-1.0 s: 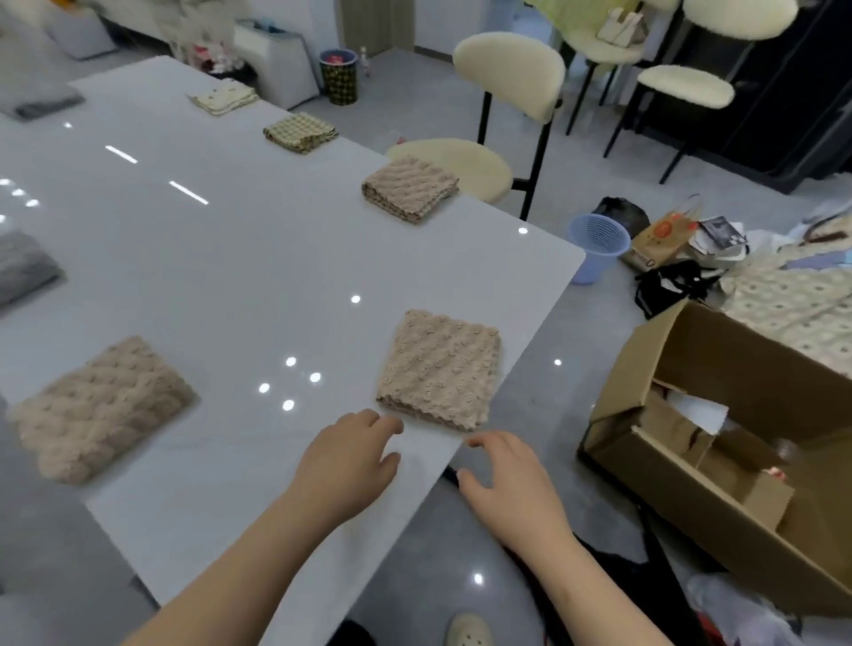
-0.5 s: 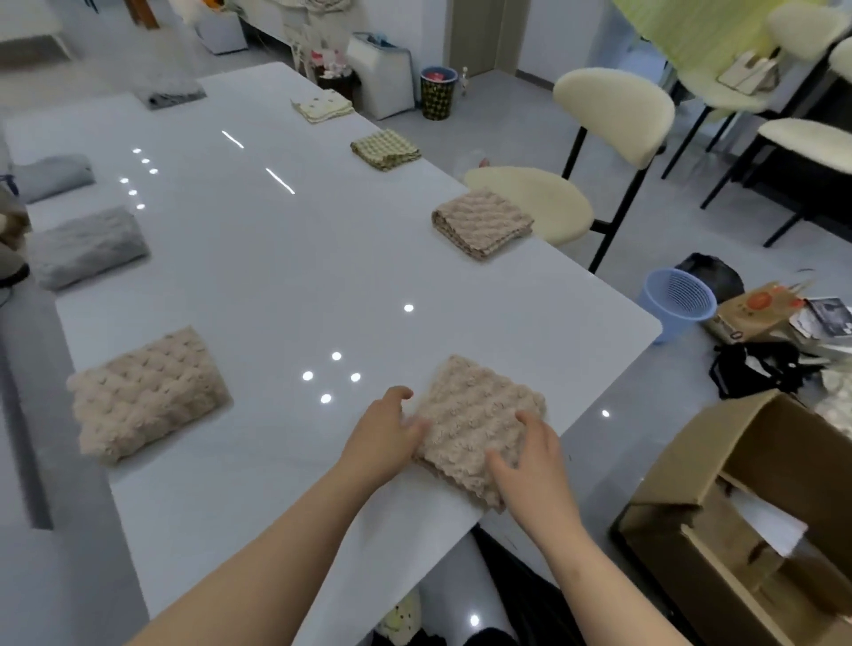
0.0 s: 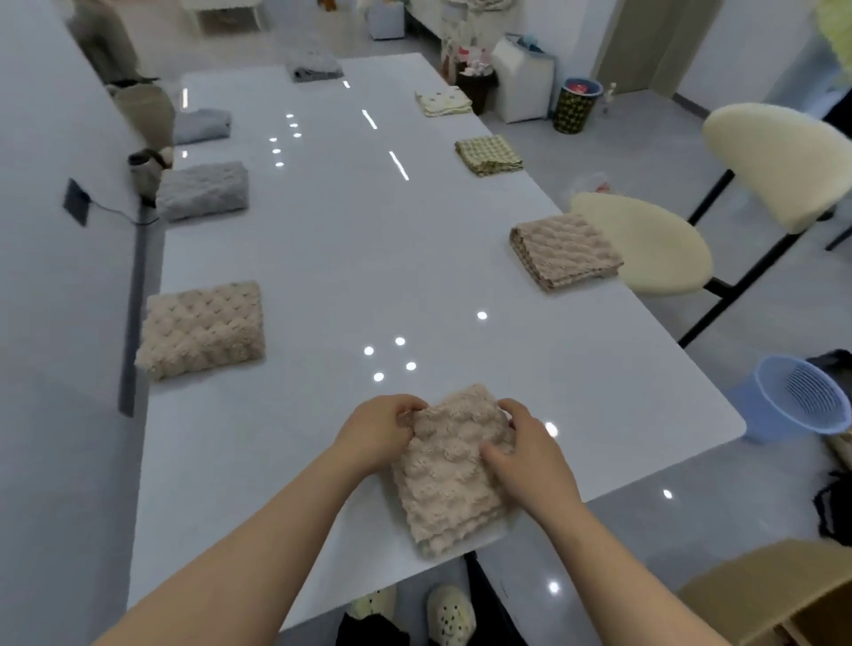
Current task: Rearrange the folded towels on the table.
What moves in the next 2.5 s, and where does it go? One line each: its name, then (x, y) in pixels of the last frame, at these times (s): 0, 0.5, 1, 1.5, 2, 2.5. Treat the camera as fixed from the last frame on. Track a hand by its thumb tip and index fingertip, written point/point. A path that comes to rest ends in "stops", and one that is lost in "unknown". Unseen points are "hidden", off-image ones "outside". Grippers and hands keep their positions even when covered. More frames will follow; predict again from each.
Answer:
beige textured folded towel: (453, 466) (452, 472) (459, 477) (449, 477) (474, 472) (473, 477)
left hand: (406, 422)/(425, 398) (396, 495)/(394, 469) (414, 484)/(391, 450) (413, 487)/(368, 464) (427, 475)/(410, 441) (422, 481)/(411, 452)
right hand: (481, 439)/(491, 395) (472, 439)/(467, 382) (486, 442)/(482, 418) (486, 453)/(488, 444) (500, 457)/(524, 460) (498, 465)/(536, 463)

